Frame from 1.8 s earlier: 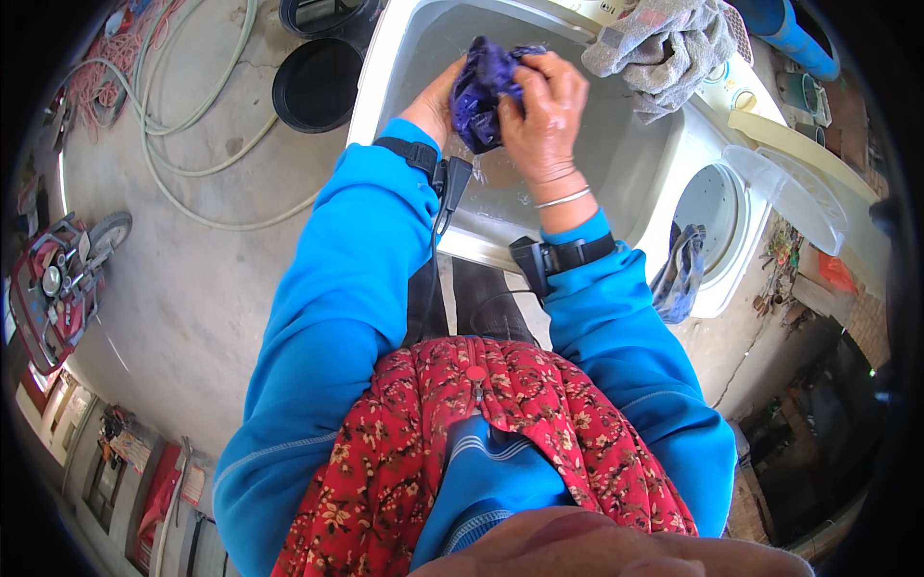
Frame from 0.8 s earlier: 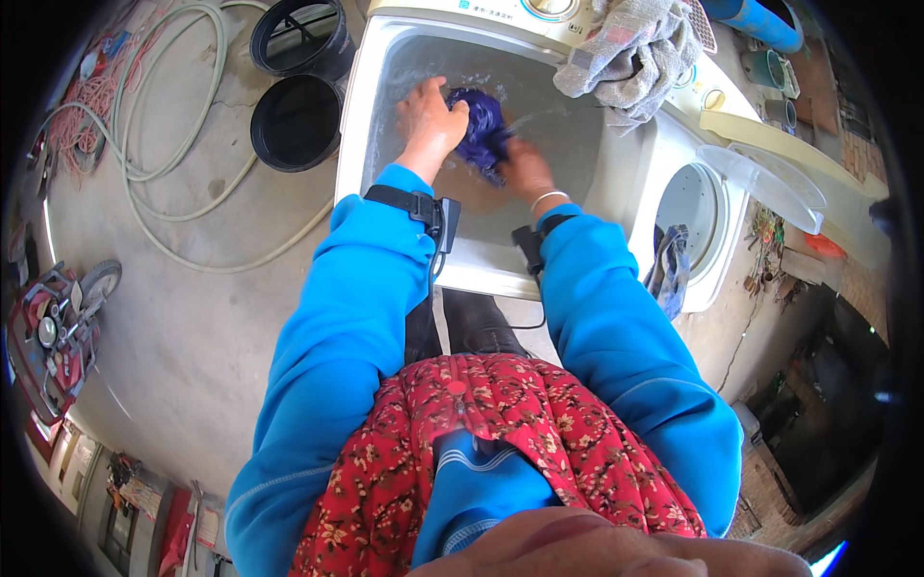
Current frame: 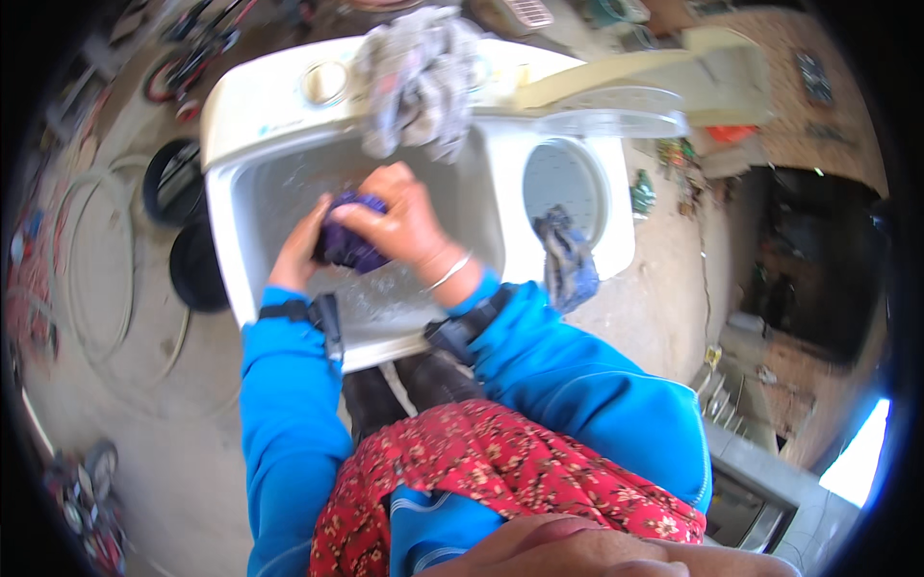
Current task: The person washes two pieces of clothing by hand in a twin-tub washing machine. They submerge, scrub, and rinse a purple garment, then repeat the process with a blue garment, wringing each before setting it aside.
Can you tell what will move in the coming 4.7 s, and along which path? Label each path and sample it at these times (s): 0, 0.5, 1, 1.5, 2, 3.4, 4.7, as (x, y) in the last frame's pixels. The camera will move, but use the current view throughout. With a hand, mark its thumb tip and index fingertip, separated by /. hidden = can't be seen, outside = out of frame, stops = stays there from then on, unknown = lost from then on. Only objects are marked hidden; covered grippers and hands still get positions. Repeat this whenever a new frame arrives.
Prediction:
purple garment: (351, 234) (336, 215) (354, 199) (391, 241) (377, 227) (359, 244) (318, 240)
left hand: (326, 197)/(348, 209) (313, 203)/(334, 200) (316, 204)/(302, 191) (328, 207)/(311, 192) (344, 190)/(362, 204) (316, 203)/(307, 192) (325, 231)/(337, 222)
right hand: (348, 219)/(366, 206) (308, 244)/(306, 217) (395, 170)/(410, 169) (413, 245)/(407, 240) (373, 211)/(384, 198) (396, 265)/(381, 248) (310, 262)/(315, 239)

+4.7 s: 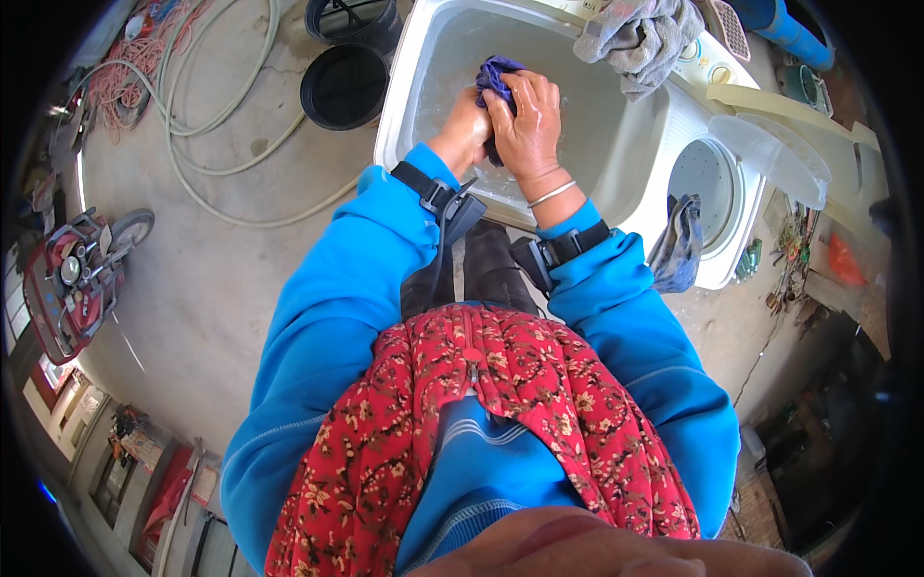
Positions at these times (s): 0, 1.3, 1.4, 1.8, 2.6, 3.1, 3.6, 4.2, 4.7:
purple garment: (497, 89) (525, 119) (533, 122) (535, 118) (480, 141) (498, 162) (457, 105) (481, 111) (496, 150)
left hand: (504, 89)/(517, 89) (425, 78)/(444, 77) (432, 85)/(449, 88) (480, 102)/(491, 110) (437, 133)/(447, 119) (438, 128)/(444, 110) (411, 71)/(465, 76) (467, 104)/(463, 100) (451, 130)/(450, 118)
right hand: (485, 99)/(500, 84) (597, 108)/(570, 103) (607, 105)/(575, 97) (592, 128)/(554, 95) (524, 147)/(507, 135) (519, 156)/(517, 144) (449, 112)/(475, 108) (499, 76)/(502, 80) (532, 168)/(529, 159)

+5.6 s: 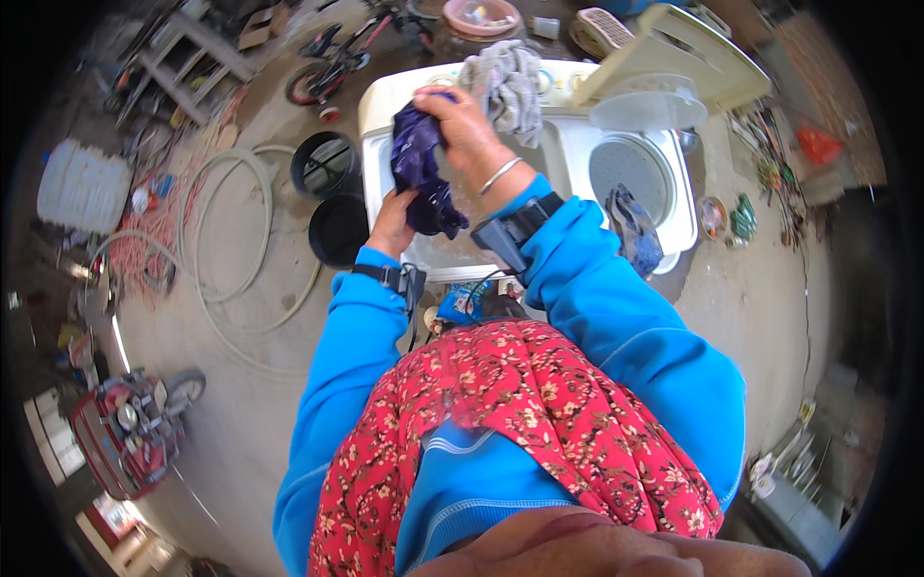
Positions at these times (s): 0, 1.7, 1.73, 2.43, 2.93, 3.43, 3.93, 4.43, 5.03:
purple garment: (422, 166) (427, 191) (428, 191) (435, 179) (441, 184) (433, 174) (438, 192) (448, 188) hidden
left hand: (416, 188)/(427, 177) (465, 193)/(465, 189) (464, 194)/(462, 189) (447, 199)/(453, 195) (470, 198)/(465, 198) (462, 206)/(452, 200) (440, 188)/(464, 197) (473, 200)/(469, 206) (474, 215)/(468, 217)
right hand: (418, 100)/(418, 95) (393, 180)/(403, 174) (394, 180)/(404, 174) (456, 129)/(440, 127) (406, 158)/(416, 160) (420, 174)/(430, 171) (443, 134)/(417, 134) (413, 151)/(424, 163) (432, 184)/(442, 187)

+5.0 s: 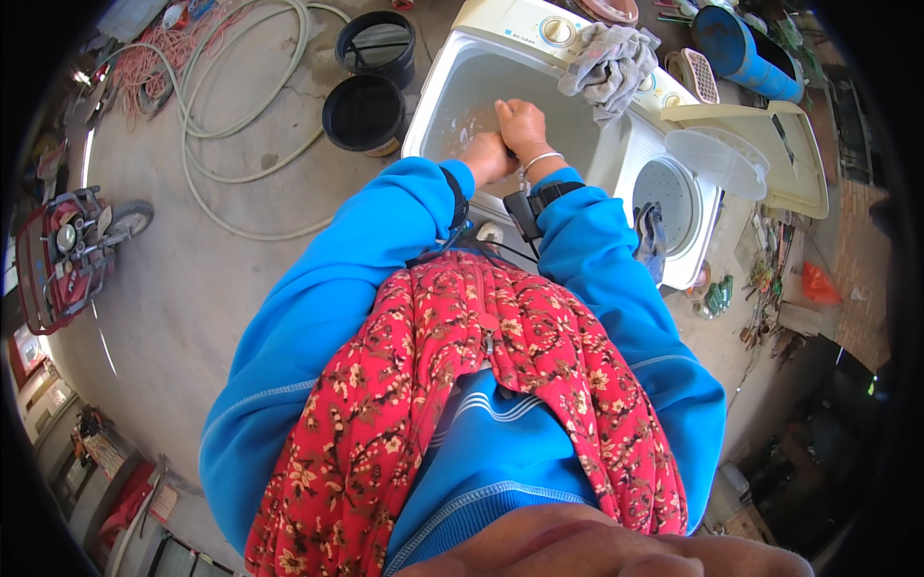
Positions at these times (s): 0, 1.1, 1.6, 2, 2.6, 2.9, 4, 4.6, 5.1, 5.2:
purple garment: hidden (524, 117) (532, 135) (539, 122) (589, 164) (774, 116) (827, 125) (818, 179) (843, 199) (811, 207)
left hand: (520, 153)/(510, 153) (519, 120)/(524, 112) (514, 131)/(527, 126) (510, 98)/(535, 103) (506, 158)/(524, 136) (525, 125)/(525, 79) (469, 99)/(470, 86) (440, 104)/(441, 93) (439, 108)/(441, 96) (426, 109)/(428, 99)
right hand: (498, 104)/(503, 113) (542, 110)/(538, 114) (554, 125)/(556, 126) (561, 131)/(555, 115) (657, 178)/(651, 145) (811, 127)/(806, 98) (847, 155)/(843, 147) (810, 188)/(808, 183) (831, 222)/(832, 217) (793, 229)/(792, 224)

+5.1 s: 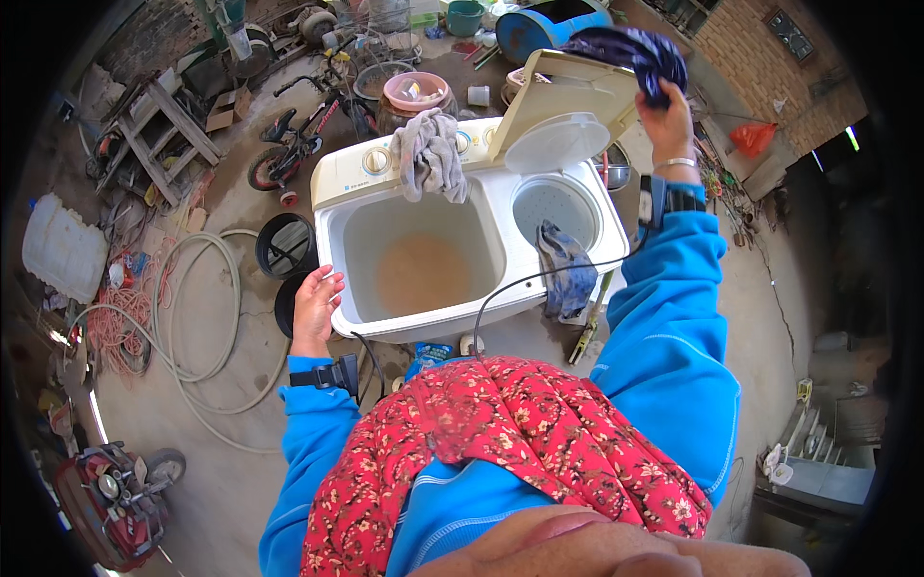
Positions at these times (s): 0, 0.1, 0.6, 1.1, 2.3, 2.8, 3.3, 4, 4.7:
purple garment: (635, 55) (628, 95) (612, 133) stops
dark blue garment: (566, 270) (566, 270) (566, 270) (566, 270) (569, 268) (573, 271) (437, 244) (448, 271) (377, 261)
left hand: (331, 278)/(330, 268) (324, 284)/(323, 275) (350, 268)/(349, 258) (338, 286)/(338, 277) (342, 287)/(343, 279) (318, 300)/(320, 291) (314, 302)/(316, 293) (377, 248)/(378, 244) (369, 260)/(386, 259)
right hand: (661, 82)/(658, 79) (647, 126)/(643, 123) (611, 156)/(621, 164) (591, 231)/(601, 225) (577, 293)/(564, 294) (592, 292)/(587, 286) (483, 238)/(487, 215) (473, 276)/(469, 274) (378, 264)/(378, 253)

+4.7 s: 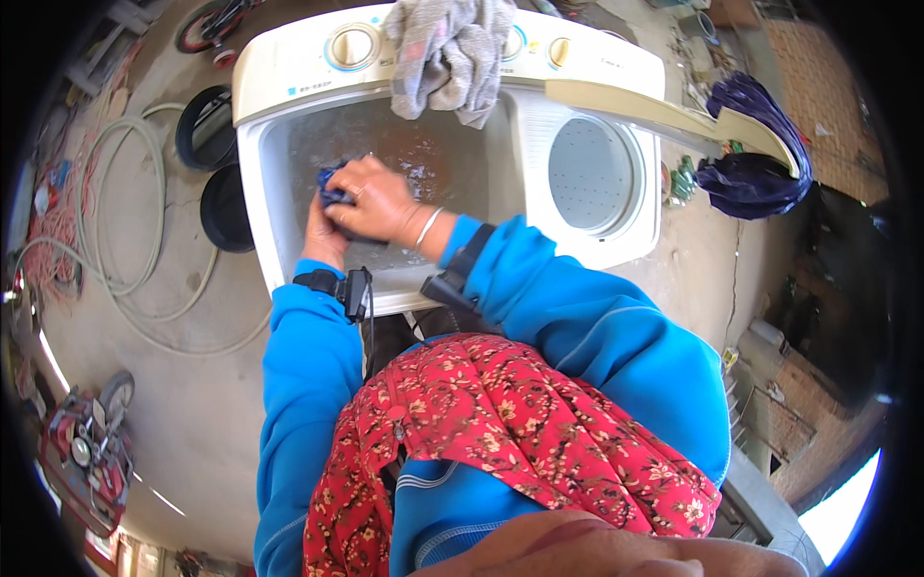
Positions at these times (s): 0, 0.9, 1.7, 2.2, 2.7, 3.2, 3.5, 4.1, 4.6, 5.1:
dark blue garment: (335, 188) (379, 196) (353, 207) (391, 157) (398, 185) (383, 194) (366, 204) (383, 166) (384, 197) (362, 177)
left hand: (322, 183)/(346, 177) (327, 190)/(306, 190) (324, 183)/(342, 177) (351, 180)/(334, 170) (341, 175)/(324, 174) (342, 160)/(366, 155) (353, 165)/(369, 165) (346, 172)/(311, 172) (349, 169)/(341, 168) (331, 167)/(356, 157)
right hand: (338, 208)/(337, 188) (428, 210)/(422, 192) (331, 213)/(347, 183) (411, 134)/(431, 120) (435, 184)/(425, 176) (390, 175)/(394, 169) (361, 186)/(353, 175) (414, 166)/(426, 131) (397, 212)/(393, 201) (329, 213)/(337, 180)

